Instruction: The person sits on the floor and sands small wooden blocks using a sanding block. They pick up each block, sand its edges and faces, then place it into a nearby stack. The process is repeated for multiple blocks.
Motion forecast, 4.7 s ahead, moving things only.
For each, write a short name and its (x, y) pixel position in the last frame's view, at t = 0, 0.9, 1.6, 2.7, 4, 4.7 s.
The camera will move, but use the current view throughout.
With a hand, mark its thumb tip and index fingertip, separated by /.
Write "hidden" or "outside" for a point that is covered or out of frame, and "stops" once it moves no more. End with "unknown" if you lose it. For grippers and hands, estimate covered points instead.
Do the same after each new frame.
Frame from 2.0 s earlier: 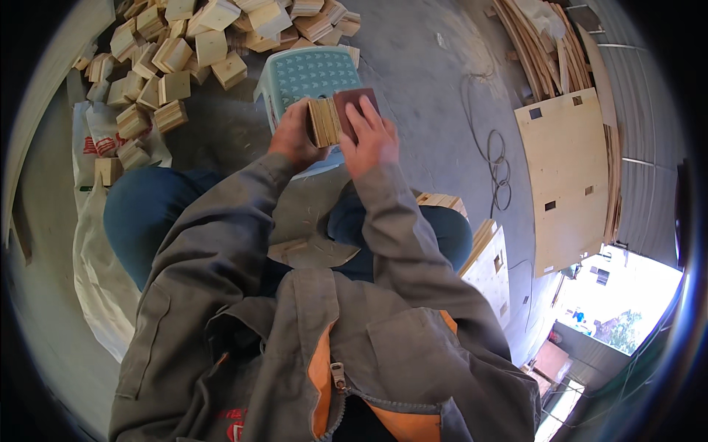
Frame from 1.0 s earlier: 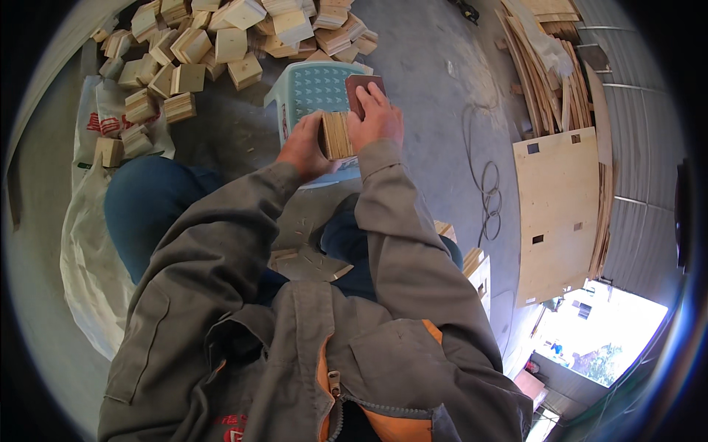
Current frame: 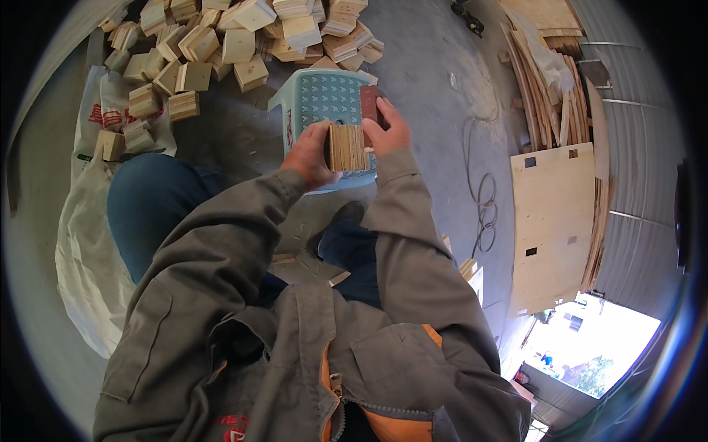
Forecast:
reddish-brown sanding block: (372, 114) (372, 119) (369, 142) (372, 113) (372, 157) (368, 99)
left hand: (338, 169)/(334, 126) (335, 160)/(333, 140) (332, 163)/(330, 127) (339, 162)/(336, 130) stops
right hand: (365, 123)/(378, 100) (368, 121)/(377, 104) (353, 157)/(363, 130) (357, 127)/(364, 103) (354, 173)/(365, 147) (352, 111)/(362, 89)

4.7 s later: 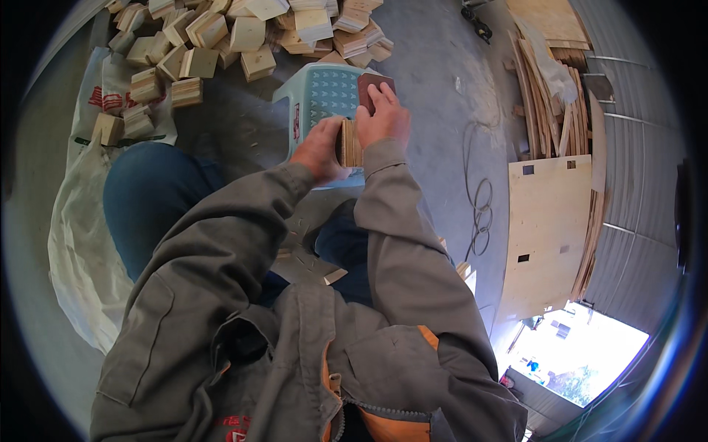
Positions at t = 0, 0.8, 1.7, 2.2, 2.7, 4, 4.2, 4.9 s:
reddish-brown sanding block: (377, 98) (364, 144) (363, 164) (361, 138) (361, 159) (378, 102) (382, 131) (385, 107)
left hand: (348, 169)/(345, 123) (345, 151)/(343, 127) (349, 161)/(343, 119) (351, 160)/(346, 118) (350, 161)/(341, 119) (347, 167)/(344, 120) stops
right hand: (360, 109)/(372, 88) (350, 162)/(359, 134) (346, 183)/(356, 155) (343, 158)/(355, 129) (345, 178)/(353, 151) (364, 115)/(375, 92) (362, 147)/(375, 121) (372, 119)/(381, 95)

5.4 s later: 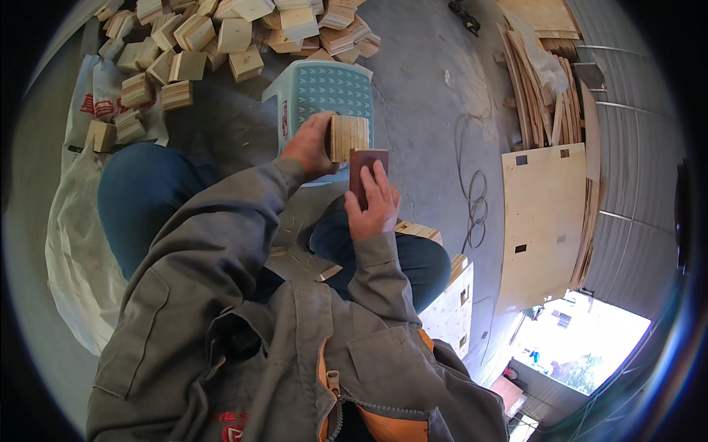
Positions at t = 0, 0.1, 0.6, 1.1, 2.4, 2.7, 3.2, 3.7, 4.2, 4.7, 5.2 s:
layered plywood block: (348, 138) (348, 139) (346, 140) (346, 139) (340, 137) (339, 136) (333, 128) (337, 138) stops
reddish-brown sanding block: (370, 178) (367, 185) (372, 103) (369, 185) (376, 204) (375, 201) (374, 196) (371, 194) (370, 193) stops
left hand: (338, 159)/(335, 115) (337, 156)/(334, 117) (336, 164)/(333, 116) (335, 158)/(333, 116) (330, 163)/(326, 112) (332, 161)/(325, 112) (318, 166)/(329, 124) (333, 164)/(341, 139) (346, 155)/(347, 144) (343, 144)/(344, 137) (352, 153)/(351, 150)
right hand: (350, 197)/(363, 171) (349, 204)/(361, 177) (358, 117)/(370, 93) (350, 204)/(363, 178) (357, 219)/(379, 197) (358, 212)/(381, 193) (359, 205)/(381, 186) (358, 202)/(378, 185) (358, 202)/(377, 184) stops

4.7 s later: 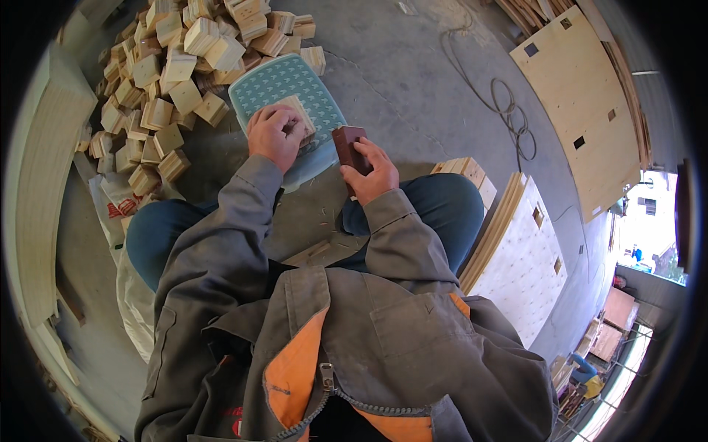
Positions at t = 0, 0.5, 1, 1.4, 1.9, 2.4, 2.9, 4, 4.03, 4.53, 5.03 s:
reddish-brown sanding block: (352, 156) (352, 158) (349, 157) (345, 154) (347, 146) (318, 89) (345, 147) (328, 134) (326, 130) (312, 86) (319, 141)
left hand: (300, 126)/(297, 120) (311, 129)/(309, 128) (298, 106)/(294, 106) (247, 121)/(236, 110) (305, 151)/(265, 105) (301, 146)/(273, 108) (303, 145)/(275, 107) stops
right hand: (343, 169)/(357, 144) (342, 172)/(355, 146) (340, 172)/(352, 145) (336, 168)/(350, 143) (334, 170)/(338, 141) (308, 108)/(308, 85) (335, 171)/(334, 143) (319, 159)/(315, 132) (316, 151)/(313, 125) (304, 106)/(304, 80) (314, 166)/(307, 139)

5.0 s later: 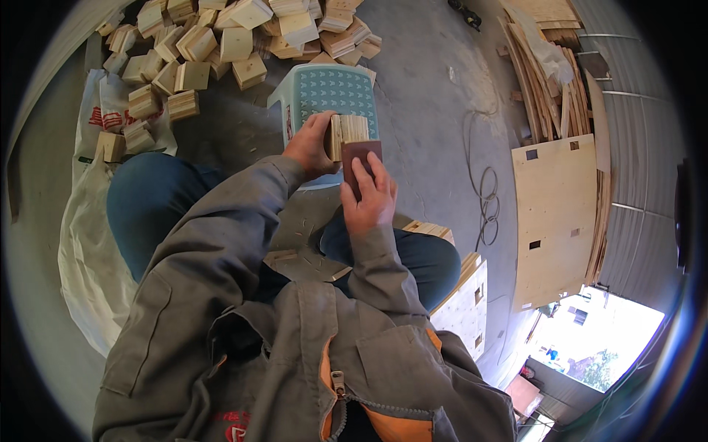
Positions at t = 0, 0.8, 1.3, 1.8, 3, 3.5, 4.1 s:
reddish-brown sanding block: (363, 169) (361, 175) (351, 102) (355, 177) (370, 186) (372, 114) (379, 187)
right hand: (345, 187)/(354, 162) (343, 193)/(353, 165) (335, 121)/(344, 96) (338, 197)/(346, 168) (352, 204)/(365, 178) (364, 129)/(376, 107) (384, 187)/(386, 169)

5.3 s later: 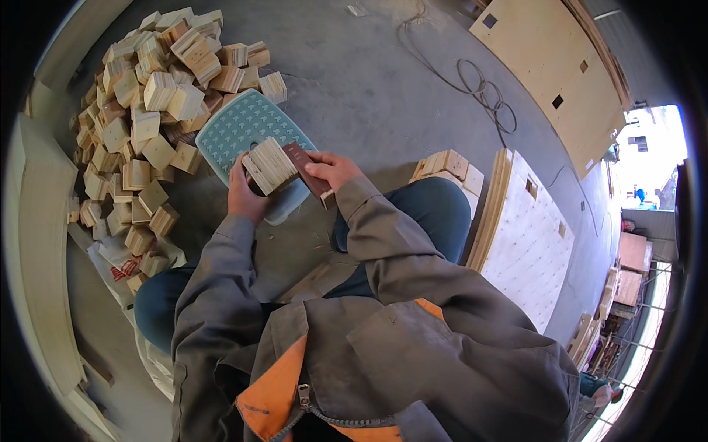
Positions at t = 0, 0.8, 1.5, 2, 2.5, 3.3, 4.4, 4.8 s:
layered plywood block: (269, 167) (259, 169) (259, 172) (220, 157) (258, 172) (268, 171) (269, 169) (272, 165)
reddish-brown sanding block: (309, 173) (304, 178) (276, 142) (357, 166) (330, 172) (262, 128) (264, 157) (284, 195)
left hand: (278, 187)/(245, 152) (274, 194)/(241, 154) (279, 189)/(247, 154) (248, 168)/(215, 152) (269, 196)/(230, 163) (273, 191)/(241, 161) (284, 188)/(249, 158) (287, 184)/(250, 157)
right hand: (307, 166)/(303, 156) (300, 174)/(296, 160) (277, 164)/(275, 137) (355, 172)/(360, 148) (325, 184)/(330, 155) (264, 150)/(256, 125) (266, 182)/(253, 158) (292, 219)/(273, 198)

